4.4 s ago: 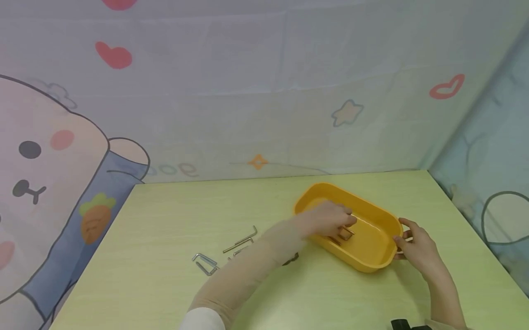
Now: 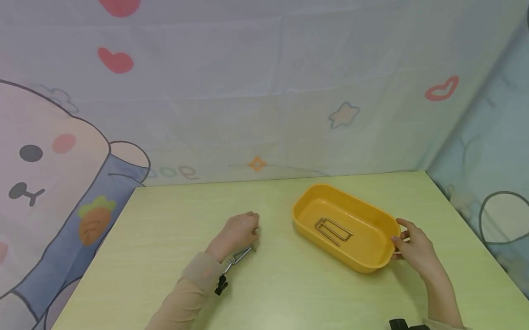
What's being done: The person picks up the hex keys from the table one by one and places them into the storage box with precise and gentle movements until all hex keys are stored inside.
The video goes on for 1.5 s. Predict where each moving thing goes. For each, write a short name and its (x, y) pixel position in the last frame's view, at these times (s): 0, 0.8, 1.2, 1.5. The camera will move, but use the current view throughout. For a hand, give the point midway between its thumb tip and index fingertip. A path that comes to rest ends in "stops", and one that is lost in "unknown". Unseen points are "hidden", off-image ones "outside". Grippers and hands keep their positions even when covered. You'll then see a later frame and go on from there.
left hand: (251, 228) (276, 221) (292, 219) (304, 220)

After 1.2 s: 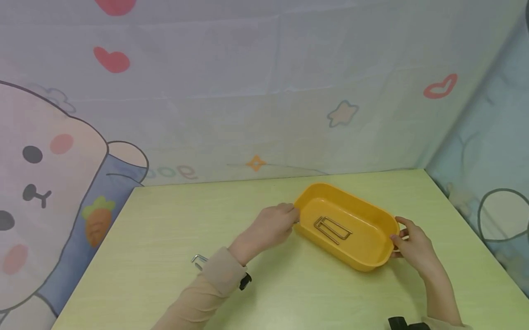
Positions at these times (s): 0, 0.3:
left hand: (291, 218) (303, 219)

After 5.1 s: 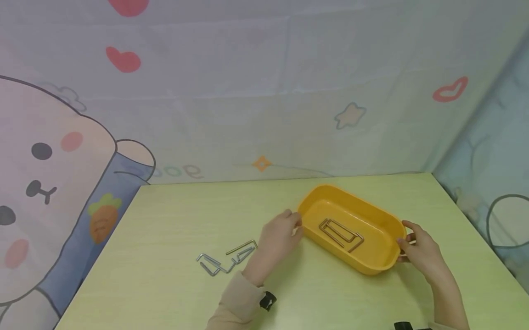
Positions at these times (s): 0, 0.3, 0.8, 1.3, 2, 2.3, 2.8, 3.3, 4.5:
long brass-colored hex key: (242, 247) (242, 247) hidden hidden (246, 244) (247, 243) (246, 243) (248, 239) (285, 219)
left hand: (296, 224) (285, 229) (267, 230) (255, 230) (246, 238) (245, 239) (245, 240) (249, 236) (281, 218)

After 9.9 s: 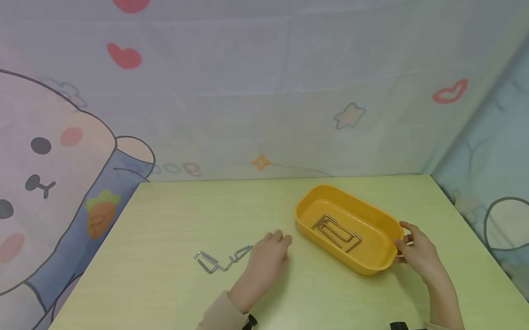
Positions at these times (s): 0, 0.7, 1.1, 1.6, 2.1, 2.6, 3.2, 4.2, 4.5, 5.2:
silver hex key: (244, 254) hidden hidden hidden hidden hidden (257, 248) (284, 226) (293, 213) (309, 199)
left hand: (281, 243) (253, 249) (247, 249) (244, 247) (245, 246) (247, 246) (251, 242) (277, 225) (285, 215) (304, 201)

